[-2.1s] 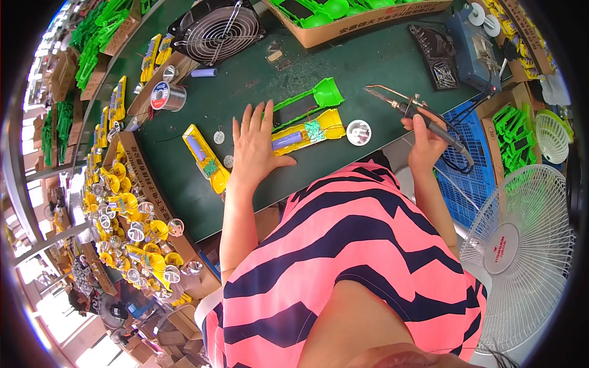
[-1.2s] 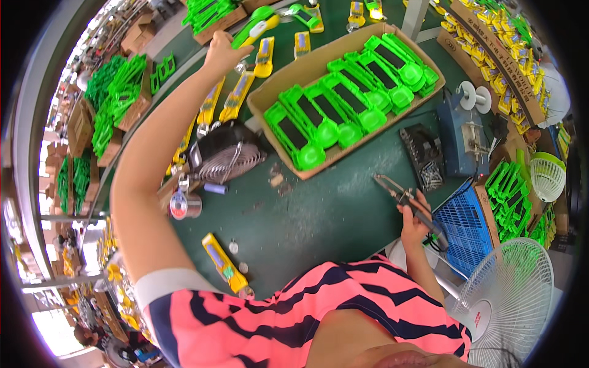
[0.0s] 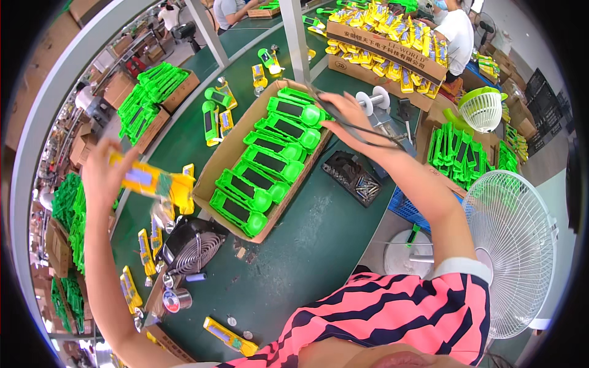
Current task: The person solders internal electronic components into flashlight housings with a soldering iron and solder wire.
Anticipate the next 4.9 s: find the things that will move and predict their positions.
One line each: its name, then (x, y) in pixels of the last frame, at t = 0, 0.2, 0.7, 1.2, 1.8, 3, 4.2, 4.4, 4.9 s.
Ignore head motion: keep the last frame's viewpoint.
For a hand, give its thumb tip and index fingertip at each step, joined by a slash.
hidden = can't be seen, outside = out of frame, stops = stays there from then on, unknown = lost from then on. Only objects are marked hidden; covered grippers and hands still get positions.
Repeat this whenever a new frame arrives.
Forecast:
soldering iron: (336, 112) (311, 106) (320, 99) (348, 231) (327, 266) (331, 263) (318, 258) (312, 267) (336, 244)
green flashlight shell: (299, 99) (288, 100) (300, 107) (307, 255) (294, 282) (293, 283) (286, 288) stops
yellow flashlight housing with electronics: (152, 180) (217, 288) (286, 315) stops
left hand: (135, 152)/(118, 157) (181, 275)/(175, 280) (266, 318)/(262, 317) (283, 291)/(272, 290) (272, 294)/(272, 292) (270, 293)/(273, 292) (297, 295)/(297, 292) (286, 288)/(286, 286) (296, 287)/(297, 285)
right hand: (325, 124)/(322, 100) (303, 114)/(294, 91) (309, 102)/(297, 81) (346, 251)/(342, 225) (317, 277)/(314, 267) (327, 272)/(323, 260) (320, 273)/(309, 257) (314, 278)/(303, 265) (330, 249)/(327, 241)

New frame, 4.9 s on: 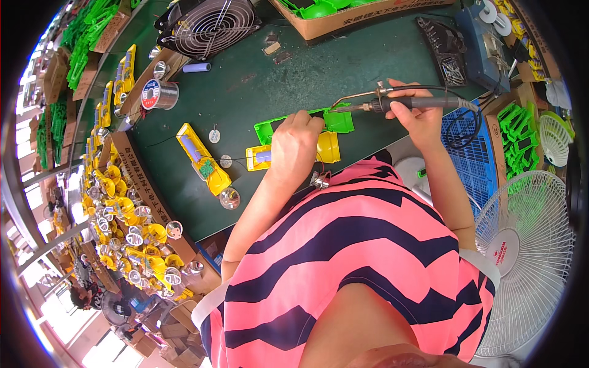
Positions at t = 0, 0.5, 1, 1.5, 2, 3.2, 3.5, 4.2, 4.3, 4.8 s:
soldering iron: (400, 103) (390, 107) (401, 114) (341, 126) (351, 110) (387, 149) (396, 147) (390, 158) (391, 156) (395, 154)
yellow flashlight housing with electronics: (294, 153) (294, 153) (294, 153) (294, 153) (311, 133) stops
left hand: (318, 129)/(320, 128) (314, 123)/(316, 123) (313, 123)/(313, 123) (314, 124)/(312, 121) (313, 139)/(313, 136) (308, 140)/(305, 138) (308, 139)/(304, 136) (268, 146)/(267, 138) (297, 151)/(300, 143) (306, 156)/(314, 139)
right hand: (392, 104)/(392, 93) (371, 112)/(371, 102) (387, 115)/(387, 106) (332, 164)/(342, 117) (342, 139)/(345, 95) (371, 149)/(375, 139) (381, 147)/(385, 135) (371, 158)/(375, 145) (373, 156)/(378, 145) (377, 153)/(380, 143)

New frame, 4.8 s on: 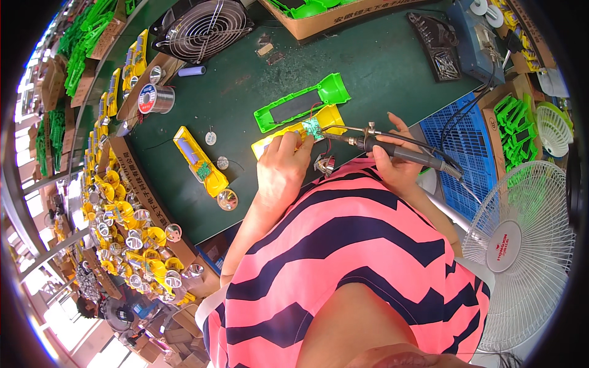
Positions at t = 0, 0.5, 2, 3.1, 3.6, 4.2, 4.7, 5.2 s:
soldering iron: (391, 150) (388, 149) (435, 99) (425, 110) (456, 92) outside outside (465, 49)
green flashlight shell: (302, 104) (302, 104) (289, 100) outside outside outside stops
yellow flashlight housing with electronics: (301, 132) (301, 132) (306, 113) outside outside stops
green flashlight shell: hidden hidden hidden outside outside outside outside (387, 28)
yellow flashlight housing with electronics: hidden hidden hidden outside outside (328, 120) (317, 117) (317, 137)
left hand: (302, 155)/(309, 137) (303, 154)/(310, 138) (291, 142)/(261, 138) outside outside (313, 155)/(316, 152) (298, 151)/(294, 136) (342, 147)/(344, 127)
right hand: (372, 150)/(376, 140) (369, 149)/(372, 139) (425, 98)/(430, 87) (415, 109)/(418, 105) (446, 88)/(450, 77) outside outside (449, 61)/(447, 42)

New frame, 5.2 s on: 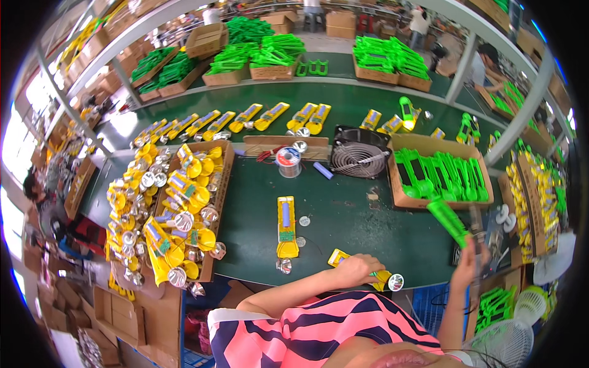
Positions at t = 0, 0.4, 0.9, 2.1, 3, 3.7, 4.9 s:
soldering iron: (478, 244) (410, 269) (400, 261) (410, 269) (407, 271) (408, 269) (412, 277)
green flashlight shell: (448, 222) (409, 240) (402, 239) (405, 243) (389, 252) (379, 261) (381, 264)
yellow flashlight housing with electronics: (359, 269) (352, 266) (346, 269) (374, 273) (378, 267) stops
left hand: (375, 282)/(383, 270) (376, 278)/(384, 274) (363, 282)/(368, 279) (358, 266)/(363, 262) (361, 257)/(365, 253) (356, 252)/(356, 253) (354, 250)/(355, 252)
right hand: (465, 250)/(469, 238) (411, 267)/(417, 258) (395, 271)/(406, 257) (405, 270)/(414, 257) (402, 273)/(408, 264) (401, 268)/(403, 264) (399, 283)/(411, 268)

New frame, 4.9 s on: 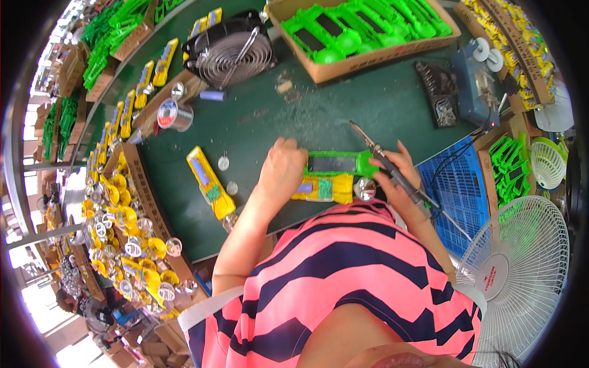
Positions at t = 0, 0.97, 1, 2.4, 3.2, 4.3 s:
soldering iron: (388, 166) (383, 163) (380, 161) (404, 161) (398, 149) (358, 167)
green flashlight shell: (339, 164) (328, 162) (324, 161) (319, 157) (319, 157) (326, 153)
yellow flashlight housing with electronics: (318, 188) (318, 188) (318, 188) (318, 188) (318, 188) (327, 180)
left hand: (299, 161)/(302, 162) (330, 182)/(335, 176) (331, 179)/(335, 174) (328, 159)/(327, 161) (327, 159)/(325, 161) (310, 169)/(302, 159)
right hand: (375, 178)/(381, 154) (367, 177)/(373, 150) (366, 176)/(372, 148) (392, 164)/(393, 153) (382, 155)/(383, 147) (347, 194)/(357, 153)

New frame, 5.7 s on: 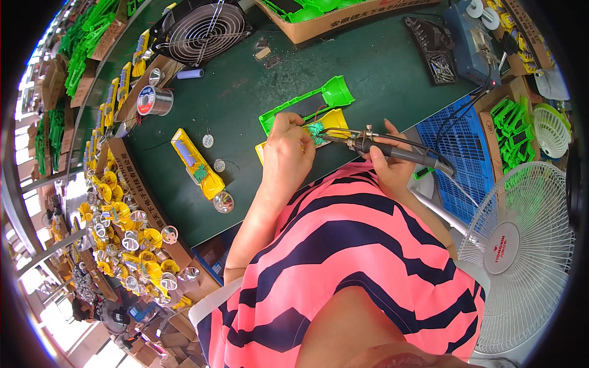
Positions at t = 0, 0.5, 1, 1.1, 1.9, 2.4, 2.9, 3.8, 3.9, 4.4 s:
soldering iron: (387, 149) (400, 145) (402, 145) (403, 146) (397, 148) (392, 146) (392, 146) (426, 117) (429, 110) (426, 96)
green flashlight shell: (306, 106) (306, 106) (306, 106) (306, 106) (306, 106) (306, 106) (306, 106) (299, 106) (295, 107) (301, 25)
yellow flashlight housing with electronics: (308, 135) (308, 135) (308, 135) (308, 135) (308, 135) (308, 135) (308, 135) (308, 135) (308, 135) (330, 48)
left hand: (309, 143)/(306, 141) (308, 139)/(306, 137) (307, 140)/(306, 133) (300, 142)/(302, 133) (309, 155)/(317, 145) (309, 154)/(316, 143) (310, 154)/(315, 145) (258, 120)/(255, 104) (257, 129)/(255, 113) (278, 81)/(242, 52)
right hand: (370, 150)/(374, 140) (386, 146)/(390, 132) (389, 147)/(392, 133) (387, 148)/(391, 134) (381, 147)/(385, 138) (375, 147)/(378, 139) (374, 147)/(377, 139) (411, 112)/(419, 98) (414, 106)/(422, 94) (415, 91)/(416, 84)

